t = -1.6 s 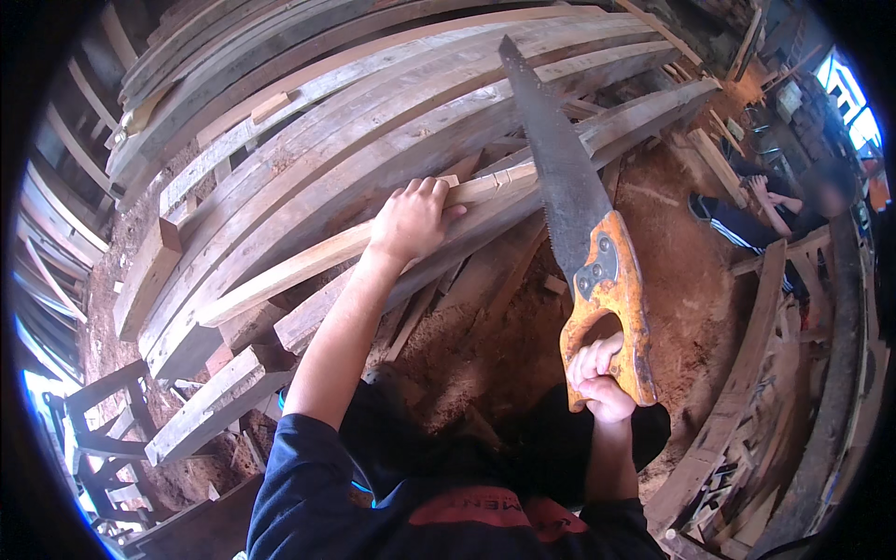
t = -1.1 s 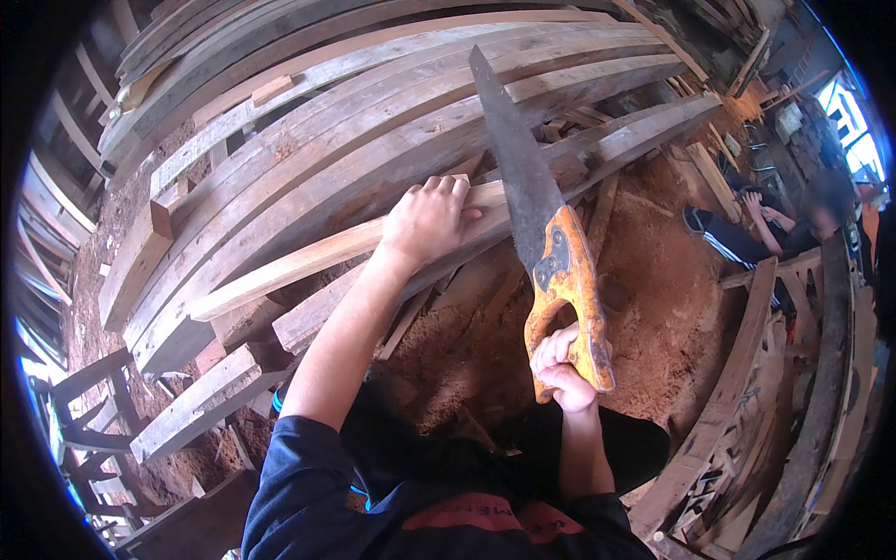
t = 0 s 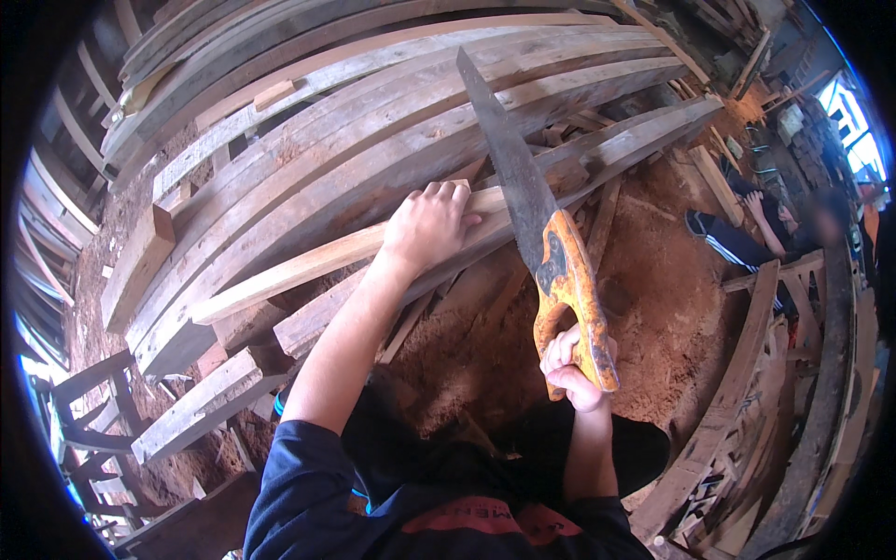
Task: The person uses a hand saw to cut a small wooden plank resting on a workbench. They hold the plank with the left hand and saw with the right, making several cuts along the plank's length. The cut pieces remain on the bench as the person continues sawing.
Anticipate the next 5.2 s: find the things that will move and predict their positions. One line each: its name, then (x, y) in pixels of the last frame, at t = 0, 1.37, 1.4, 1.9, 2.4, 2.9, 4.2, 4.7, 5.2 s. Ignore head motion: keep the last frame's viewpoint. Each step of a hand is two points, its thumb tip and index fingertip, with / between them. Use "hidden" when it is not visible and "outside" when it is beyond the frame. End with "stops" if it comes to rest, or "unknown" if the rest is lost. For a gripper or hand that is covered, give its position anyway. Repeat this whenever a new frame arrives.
hand saw with orange handle: (539, 224) (538, 213) (534, 198) (542, 214) (538, 222) (537, 224) (538, 220) (528, 200) (531, 208)
right hand: (549, 375)/(563, 358) (544, 345)/(561, 334) (541, 333)/(557, 322) (545, 364)/(565, 347) (539, 377)/(557, 363) (542, 373)/(558, 359) (559, 353)/(557, 350) (547, 329)/(550, 333) (540, 341)/(544, 340)

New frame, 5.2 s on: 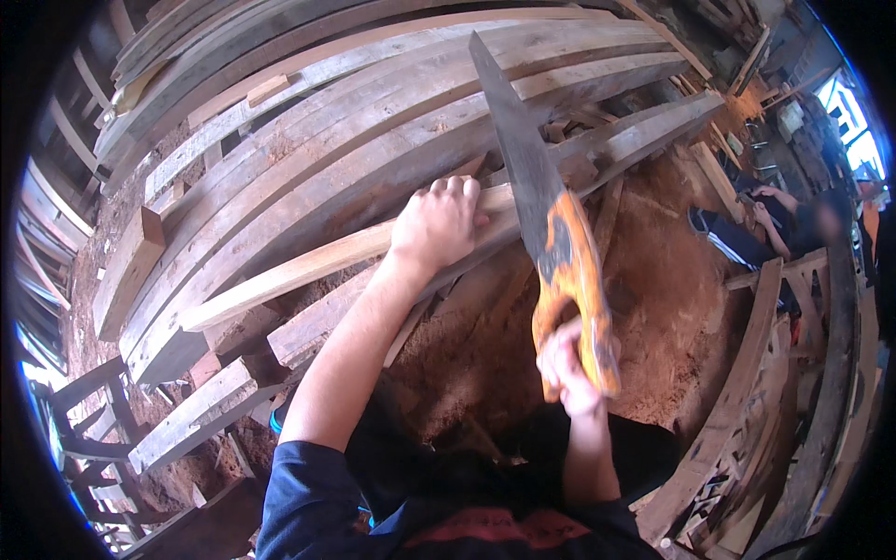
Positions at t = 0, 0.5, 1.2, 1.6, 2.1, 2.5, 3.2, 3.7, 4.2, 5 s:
hand saw with orange handle: (543, 207) (563, 210) (600, 224) (604, 229) (573, 220) (550, 214) (567, 209) (615, 226) (570, 213) (574, 229)
narrow pale wooden plank: (371, 242) (376, 243) (382, 251) (374, 243) (372, 242) (368, 244) (367, 245) (380, 247) (371, 254) (384, 263)
left hand: (484, 215)/(462, 193) (484, 215)/(462, 191) (497, 221)/(475, 184) (496, 232)/(463, 186) (492, 227)/(456, 185) (498, 228)/(459, 188) (489, 205)/(449, 186) (489, 221)/(471, 193) (492, 218)/(467, 192) (497, 232)/(480, 189)
right hand: (553, 350)/(556, 348) (596, 350)/(594, 343) (627, 367)/(621, 366) (626, 371)/(621, 368) (577, 368)/(582, 363) (558, 358)/(562, 352) (577, 358)/(581, 354) (610, 380)/(612, 372) (582, 364)/(587, 357) (587, 370)/(585, 363)

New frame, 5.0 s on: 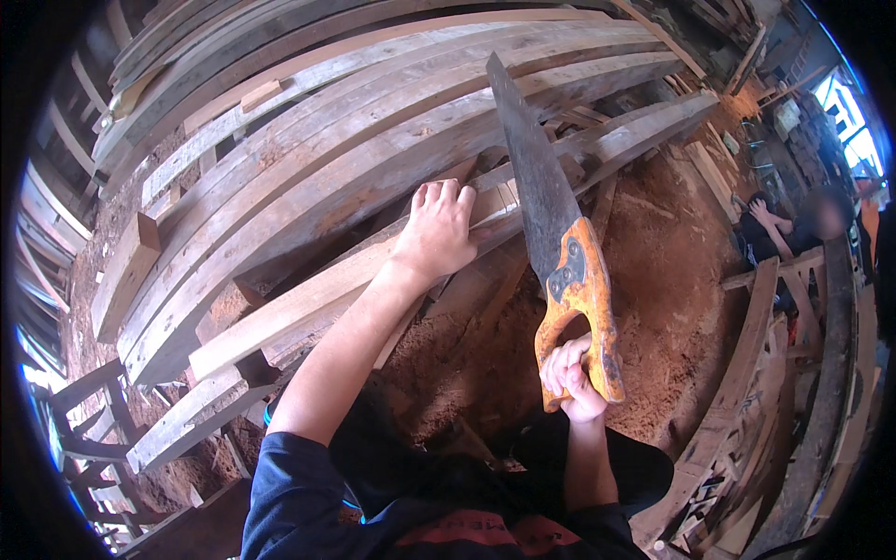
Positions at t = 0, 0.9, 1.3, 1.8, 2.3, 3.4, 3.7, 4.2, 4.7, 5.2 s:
hand saw with orange handle: (556, 231) (538, 223) (534, 219) (536, 217) (546, 232) (539, 235) stops
left hand: (482, 235)/(465, 192) (488, 235)/(453, 209) (488, 234)/(455, 207) (479, 227)/(451, 199) (478, 239)/(455, 206) (469, 281)/(467, 196) unknown
right hand: (570, 373)/(569, 366) (552, 360)/(559, 360) (533, 346)/(544, 350) (558, 339)/(564, 344) (559, 362)/(566, 366) (543, 372)/(552, 376) (546, 373)/(554, 373) (544, 375)/(552, 377) (539, 374)/(549, 377) (532, 377)/(546, 378)

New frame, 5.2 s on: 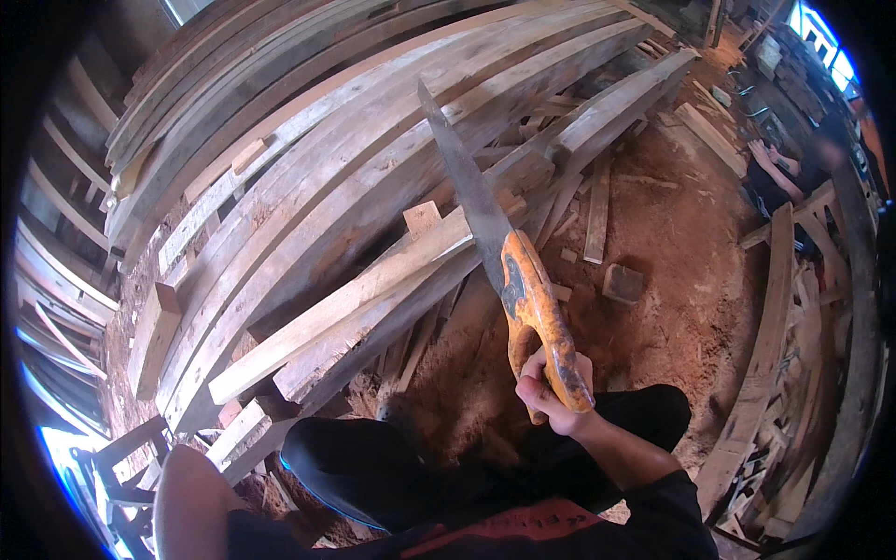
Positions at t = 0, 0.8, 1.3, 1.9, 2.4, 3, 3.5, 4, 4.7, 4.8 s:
hand saw with orange handle: (498, 245) (499, 242) (498, 247) (498, 246) (493, 246) (499, 246) (502, 259) (481, 223) (501, 247) (499, 248)
narrow pale wooden plank: (361, 294) (361, 294) (361, 294) (361, 294) (344, 307) (352, 303) (357, 305) (355, 305) (354, 296) (353, 296)
right hand: (516, 384)/(531, 382) (518, 377)/(533, 381) (513, 381)/(531, 385) (520, 379)/(534, 381) (523, 373)/(536, 377) (531, 369)/(537, 365) (523, 399)/(534, 384) (493, 362)/(505, 350) (544, 401)/(553, 384) (540, 401)/(548, 385)

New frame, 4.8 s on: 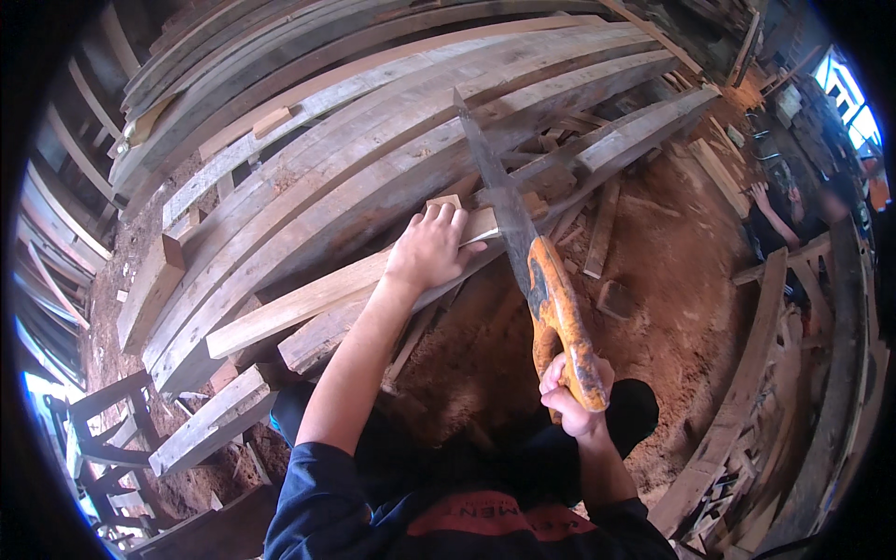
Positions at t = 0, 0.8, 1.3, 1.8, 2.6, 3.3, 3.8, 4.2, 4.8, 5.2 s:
hand saw with orange handle: (525, 248) (614, 222) (592, 227) (571, 226) (515, 224) (505, 215) (510, 233) (508, 229) (523, 251) (523, 260)
narrow pale wooden plank: (370, 274) (370, 268) (367, 257) (366, 260) (365, 266) (362, 266) (368, 265) (367, 268) (370, 278) (374, 274)
left hand: (482, 246)/(456, 219) (481, 241)/(456, 219) (472, 228)/(448, 208) (476, 231)/(451, 209) (482, 238)/(450, 218) (472, 231)/(445, 217) (476, 237)/(449, 223) (474, 233)/(450, 219) (481, 245)/(458, 228) (481, 240)/(458, 225)
right hand: (544, 393)/(554, 379) (603, 355)/(616, 337) (591, 359)/(602, 344) (581, 372)/(594, 353) (539, 371)/(550, 350) (517, 359)/(527, 345) (508, 382)/(522, 369) (511, 374)/(522, 358) (528, 393)/(541, 378) (520, 402)/(533, 392)

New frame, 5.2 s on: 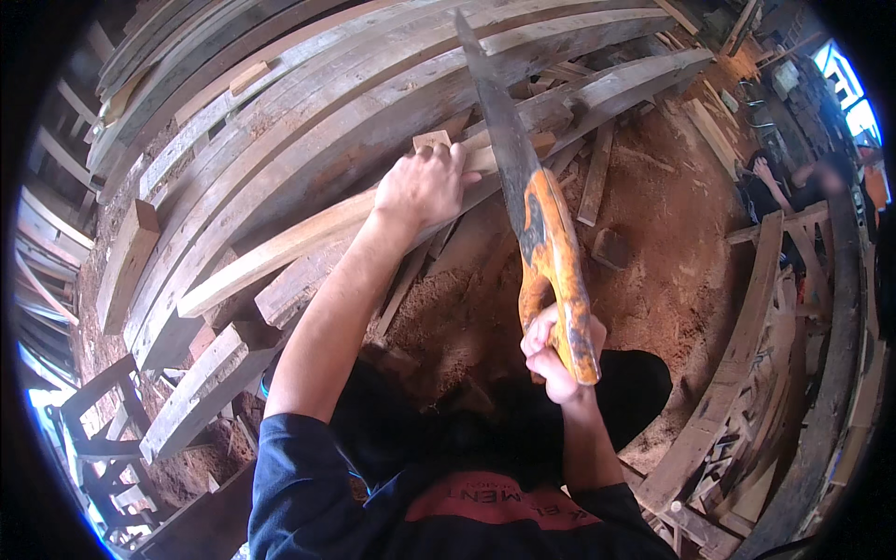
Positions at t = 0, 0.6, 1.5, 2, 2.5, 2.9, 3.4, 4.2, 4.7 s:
hand saw with orange handle: (524, 183) (522, 172) (592, 150) (570, 158) (562, 151) (556, 156) (555, 164) (549, 159) (557, 161)
left hand: (474, 172)/(447, 157) (467, 164)/(439, 152) (470, 167)/(445, 152) (473, 163)/(446, 141) (470, 170)/(444, 146) (476, 179)/(446, 153) (464, 187)/(430, 158) (472, 183)/(440, 155) (476, 181)/(438, 150)
right hand: (524, 346)/(540, 333) (542, 340)/(553, 323) (613, 310)/(631, 278) (595, 316)/(609, 293) (586, 306)/(600, 282) (581, 305)/(594, 284) (582, 306)/(594, 286) (578, 297)/(581, 285) (582, 293)/(591, 290)

